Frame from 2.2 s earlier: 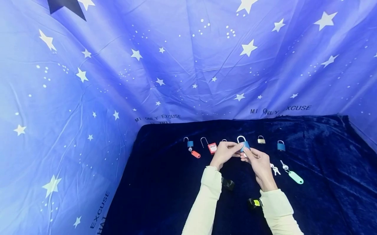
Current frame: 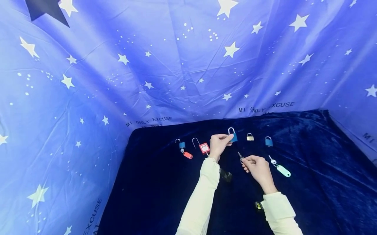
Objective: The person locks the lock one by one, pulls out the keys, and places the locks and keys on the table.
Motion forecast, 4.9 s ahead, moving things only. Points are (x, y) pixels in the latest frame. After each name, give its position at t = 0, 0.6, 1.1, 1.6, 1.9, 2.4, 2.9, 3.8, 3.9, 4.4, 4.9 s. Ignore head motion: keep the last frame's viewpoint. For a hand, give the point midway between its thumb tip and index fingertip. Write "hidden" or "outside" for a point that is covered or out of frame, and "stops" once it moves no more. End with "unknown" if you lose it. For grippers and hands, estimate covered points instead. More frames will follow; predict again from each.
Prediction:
left hand: (238, 136) (239, 139) (241, 140) (239, 141) (234, 141) (225, 136) (220, 138) (224, 144) stops
right hand: (248, 160) (248, 167) (248, 167) (248, 168) (249, 167) (247, 161) (235, 152) (228, 150) (229, 150) (229, 150) (228, 146)

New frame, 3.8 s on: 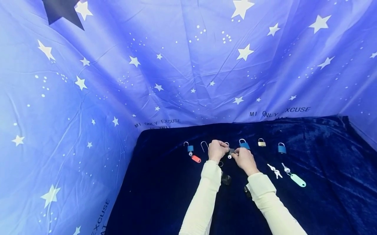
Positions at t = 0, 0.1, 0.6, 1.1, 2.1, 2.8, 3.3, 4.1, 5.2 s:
left hand: (234, 148) (234, 148) (235, 149) (234, 146) (229, 146) (230, 145) (233, 144) (233, 142) (239, 142)
right hand: (238, 155) (239, 155) (239, 155) (238, 151) (238, 154) (236, 156) (234, 156) (230, 157) (233, 153)

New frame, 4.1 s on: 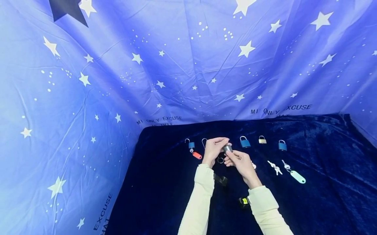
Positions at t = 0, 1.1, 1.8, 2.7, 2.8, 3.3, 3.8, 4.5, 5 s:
dark gray padlock: (227, 148) (233, 146) (229, 147) (229, 148) (229, 148) (229, 147) (227, 146) (225, 144) (221, 138)
left hand: (234, 139) (239, 139) (235, 140) (235, 142) (236, 141) (233, 148) (231, 147) (229, 144) (225, 139)
right hand: (231, 153) (233, 150) (230, 151) (230, 152) (231, 152) (232, 152) (234, 154) (234, 157) (237, 161)

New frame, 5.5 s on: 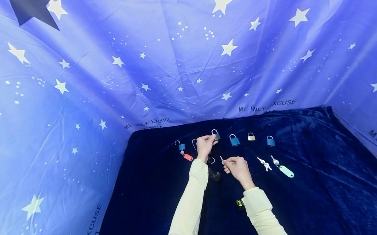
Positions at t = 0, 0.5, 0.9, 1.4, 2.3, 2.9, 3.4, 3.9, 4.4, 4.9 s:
left hand: (221, 136) (223, 136) (224, 138) (224, 138) (211, 137) (205, 142) (206, 146) (207, 148) (208, 148) (207, 145)
right hand: (229, 163) (229, 165) (230, 166) (230, 166) (230, 163) (223, 154) (216, 153) (214, 155) (214, 155) (213, 152)

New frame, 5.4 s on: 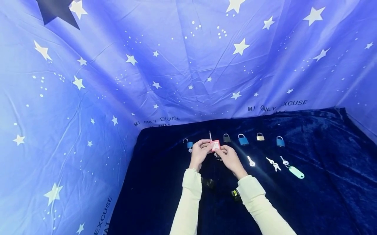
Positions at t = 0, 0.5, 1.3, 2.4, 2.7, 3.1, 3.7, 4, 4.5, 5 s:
left hand: (217, 143) (212, 135) (215, 133) (220, 140) (222, 140) (221, 139) (220, 138) (216, 133) stops
right hand: (221, 150) (221, 152) (220, 154) (220, 155) (221, 156) (221, 157) (223, 158) (224, 165) stops

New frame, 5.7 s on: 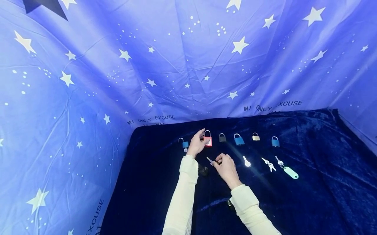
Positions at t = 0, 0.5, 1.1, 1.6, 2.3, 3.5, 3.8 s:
small blue padlock: (185, 144) (185, 144) (185, 144) (185, 144) (186, 144) (192, 148) (192, 149)
key with orange-red tag: (186, 151) (186, 151) (186, 151) (184, 155) (185, 154) (191, 158) (192, 159)
left hand: (211, 134) (209, 135) (192, 138) (188, 143) (189, 143) (194, 147) (190, 144)
right hand: (219, 163) (219, 159) (208, 154) (199, 156) (197, 158) (199, 150) (199, 151)

